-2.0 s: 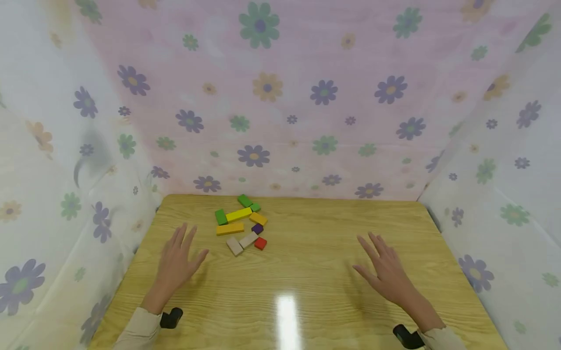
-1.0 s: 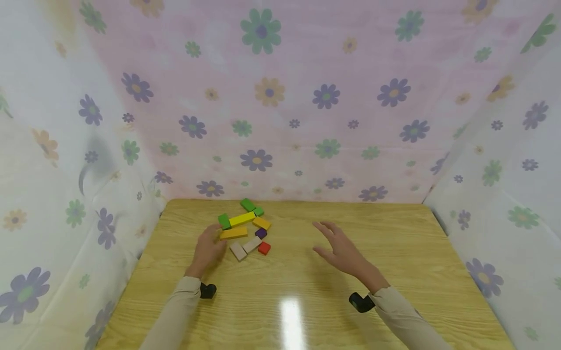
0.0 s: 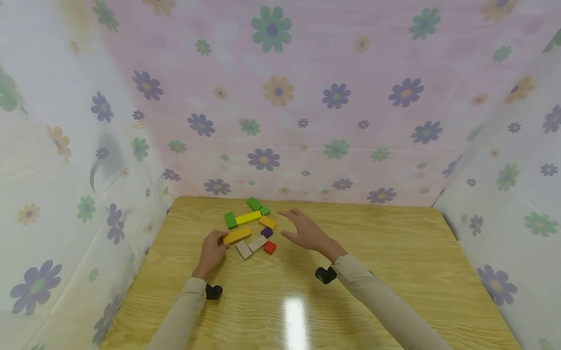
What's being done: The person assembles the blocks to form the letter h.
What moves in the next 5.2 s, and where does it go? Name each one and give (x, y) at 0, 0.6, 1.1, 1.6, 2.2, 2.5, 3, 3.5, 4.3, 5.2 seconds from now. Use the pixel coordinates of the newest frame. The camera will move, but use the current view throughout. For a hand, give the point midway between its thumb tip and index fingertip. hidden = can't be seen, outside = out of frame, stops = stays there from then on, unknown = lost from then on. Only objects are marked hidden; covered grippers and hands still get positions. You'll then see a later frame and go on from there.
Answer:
long orange block: (237, 235) (213, 245) (187, 258) (173, 266) (174, 271) (175, 276) (181, 275) stops
long yellow block: (248, 218) (248, 218) (248, 218) (245, 219) (248, 220) (247, 223) (248, 224) (244, 223) (222, 233) (208, 246)
left hand: (233, 239) (209, 253) (185, 267) (170, 277) (174, 280) (177, 286) (187, 283) stops
right hand: (284, 224) (269, 215) (256, 214) (254, 220) (258, 221) (259, 224) (259, 222) (254, 222) (234, 231) (219, 241)

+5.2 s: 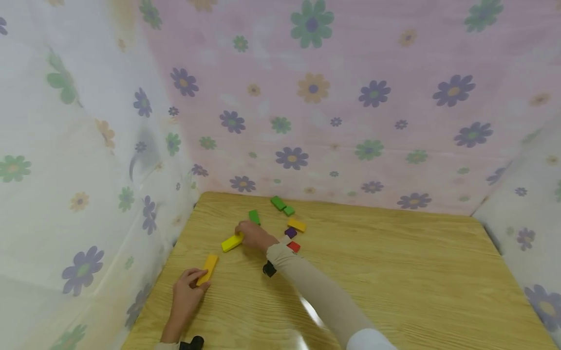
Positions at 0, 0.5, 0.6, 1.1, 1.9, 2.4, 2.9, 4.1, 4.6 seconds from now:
long yellow block: (233, 242) (230, 242) (229, 245) (225, 245) (219, 240) stops
left hand: (213, 278) (214, 277) (214, 277) (213, 277) (213, 277) (213, 273) (219, 258) stops
right hand: (244, 238) (241, 241) (240, 241) (232, 242) (221, 253) (232, 250) (245, 244) (270, 252) (268, 251)

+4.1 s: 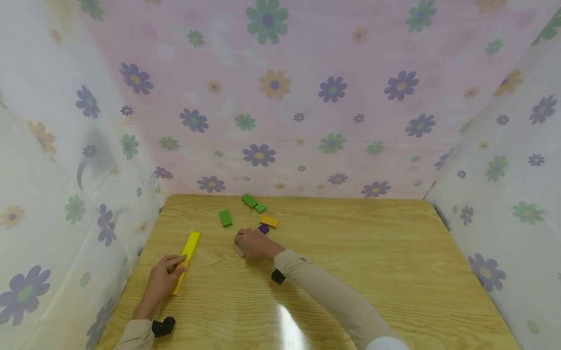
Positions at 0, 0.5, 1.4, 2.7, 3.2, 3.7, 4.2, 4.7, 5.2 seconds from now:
plain wooden block: (238, 248) (237, 248) (230, 243) (213, 230) (204, 227) (195, 230) stops
right hand: (243, 251) (241, 250) (232, 246) (214, 230) (206, 229) (197, 231) (198, 230) (203, 231) (200, 235)

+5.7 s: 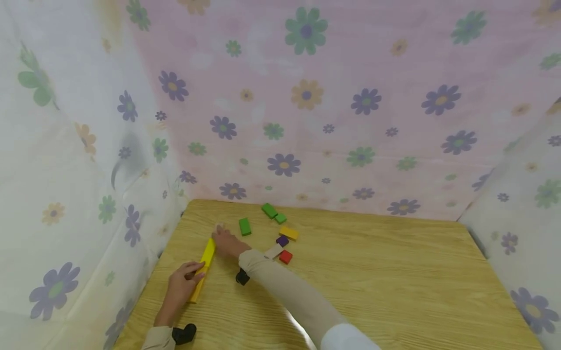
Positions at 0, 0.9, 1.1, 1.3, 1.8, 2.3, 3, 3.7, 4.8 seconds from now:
plain wooden block: (273, 251) (273, 251) (273, 251) (273, 251) (273, 251) (273, 251) (273, 253) (273, 255) (264, 243)
small purple block: (282, 241) (282, 241) (282, 241) (282, 241) hidden hidden hidden hidden (297, 244)
right hand: (219, 242) (238, 246) (245, 242) (251, 240) (265, 241) (272, 246) (273, 253) (274, 253) (263, 241)

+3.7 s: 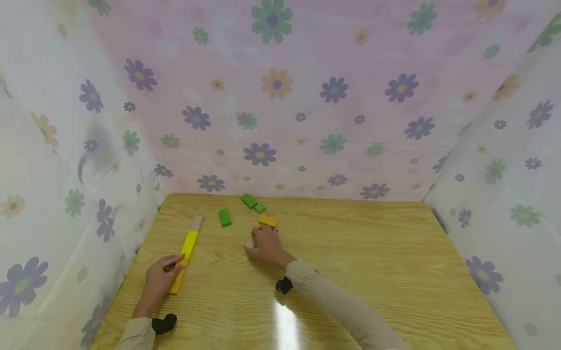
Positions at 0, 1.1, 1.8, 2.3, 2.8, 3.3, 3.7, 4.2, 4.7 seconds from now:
plain wooden block: (252, 242) (242, 231) (230, 217) (223, 209) (208, 207) (201, 210) stops
right hand: (253, 242) (242, 230) (231, 216) (224, 208) (210, 207) (203, 208) (203, 209) (203, 214) (207, 220)

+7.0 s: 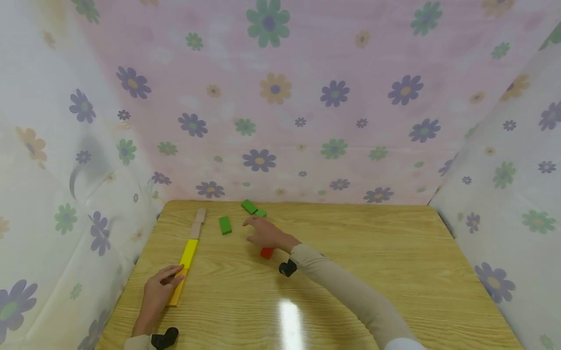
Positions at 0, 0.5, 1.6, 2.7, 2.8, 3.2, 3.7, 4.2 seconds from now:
short orange block: (266, 227) (264, 226) (268, 233) (258, 239) (254, 241) (243, 255) (229, 278) (221, 290)
right hand: (249, 232) (261, 225) (268, 235) (258, 240) (254, 243) (242, 257) (228, 280) (221, 292)

